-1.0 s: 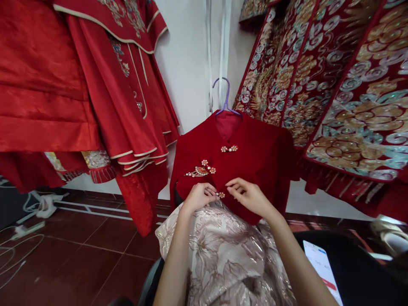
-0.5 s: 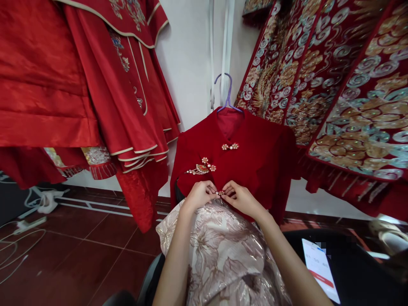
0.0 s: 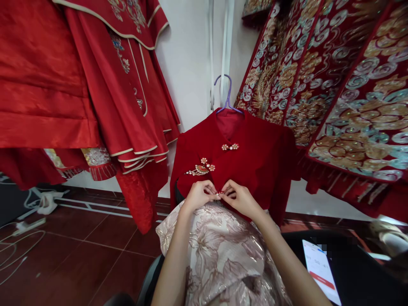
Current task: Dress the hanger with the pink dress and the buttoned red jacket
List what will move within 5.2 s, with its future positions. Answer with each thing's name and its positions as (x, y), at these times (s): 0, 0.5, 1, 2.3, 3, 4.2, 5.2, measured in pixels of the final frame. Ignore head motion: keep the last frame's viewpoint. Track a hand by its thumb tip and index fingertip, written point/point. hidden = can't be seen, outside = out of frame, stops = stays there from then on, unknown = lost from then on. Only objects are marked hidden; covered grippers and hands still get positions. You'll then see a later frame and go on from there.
red velvet jacket: (232, 164) (232, 165) (232, 162) (236, 161) (238, 160) (236, 135) (232, 142)
pink floral dress: (223, 251) (223, 251) (223, 251) (223, 251) (223, 251) (226, 234) (224, 228)
left hand: (223, 198)/(215, 194) (224, 196)/(217, 194) (211, 171)/(210, 169) (227, 152)/(228, 149) (234, 149)/(232, 148) (196, 143)/(194, 145) (193, 132)/(184, 135)
right hand: (221, 195)/(224, 193) (222, 194)/(224, 193) (229, 196)/(231, 194) (254, 196)/(254, 195) (273, 192)/(265, 189) (254, 142)/(268, 131) unknown

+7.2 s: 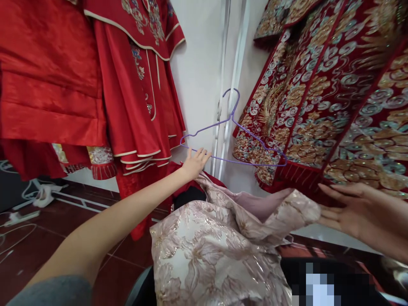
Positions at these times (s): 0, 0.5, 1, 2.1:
pink floral dress: (220, 248) (221, 245) (221, 243) (219, 235)
left hand: (203, 175)/(211, 155) (198, 177)/(207, 157) (200, 174)/(218, 162) (184, 156)/(180, 156)
right hand: (329, 192)/(320, 185) (344, 154)/(333, 155) (267, 149)/(269, 131) (268, 138)/(274, 139)

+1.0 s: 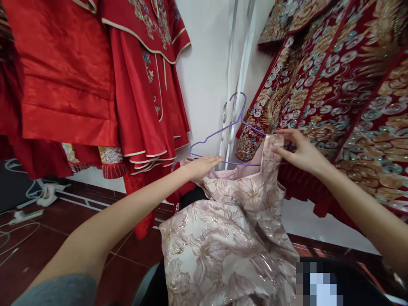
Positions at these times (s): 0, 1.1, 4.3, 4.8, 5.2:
red velvet jacket: (184, 190) (184, 190) (237, 170) (240, 168) (240, 161)
pink floral dress: (229, 240) (230, 228) (242, 244) stops
left hand: (207, 174)/(224, 162) (190, 157)/(187, 156) (204, 158)/(202, 158) (195, 162)/(194, 162) (195, 145)/(191, 145)
right hand: (273, 150)/(275, 133) (274, 140)/(280, 141) unknown

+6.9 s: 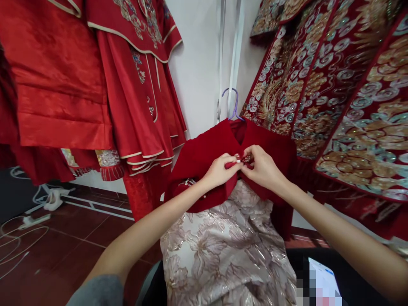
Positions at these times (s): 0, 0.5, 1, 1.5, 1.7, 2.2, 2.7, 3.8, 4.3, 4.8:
left hand: (242, 164)/(236, 170) (233, 163)/(228, 159) (235, 163)/(236, 160) (240, 163)/(238, 162) (239, 161)/(239, 161) (240, 157)/(242, 160) (241, 157)/(242, 159) (241, 159)/(241, 158) (242, 159)/(242, 159) (218, 169)/(227, 166)
right hand: (243, 167)/(244, 159) (243, 162)/(238, 159) (245, 160)/(239, 157) (245, 161)/(243, 155) (244, 161)/(246, 152) (244, 157)/(246, 150) (243, 157)/(245, 150) (243, 158)/(243, 149) (242, 157)/(243, 149) (236, 188)/(245, 170)

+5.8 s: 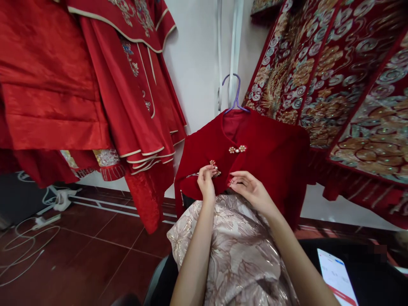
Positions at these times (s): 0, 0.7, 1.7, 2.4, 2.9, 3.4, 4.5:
left hand: (210, 169)/(212, 168) (211, 169)/(213, 167) (214, 170)/(214, 167) (233, 178)/(232, 175) (281, 229)/(286, 215) (288, 225)/(285, 210) (231, 196)/(236, 197)
right hand: (233, 186)/(232, 176) (222, 170)/(221, 167) (230, 174)/(225, 170) (269, 204)/(262, 197) (279, 198)/(280, 178) (296, 203)/(289, 189) (246, 206)/(245, 192)

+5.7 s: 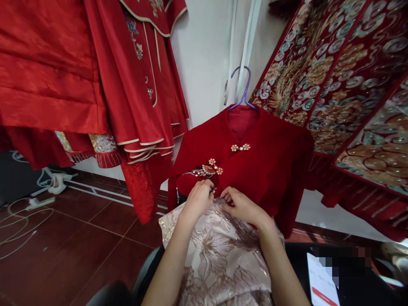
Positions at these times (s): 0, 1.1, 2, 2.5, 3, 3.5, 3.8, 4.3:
right hand: (223, 205)/(223, 198) (226, 194)/(226, 192) (220, 189)/(223, 190) (220, 189)/(222, 189) (220, 192)/(222, 191) (220, 192)/(222, 192) (221, 193)/(222, 192) (222, 196)/(221, 195)

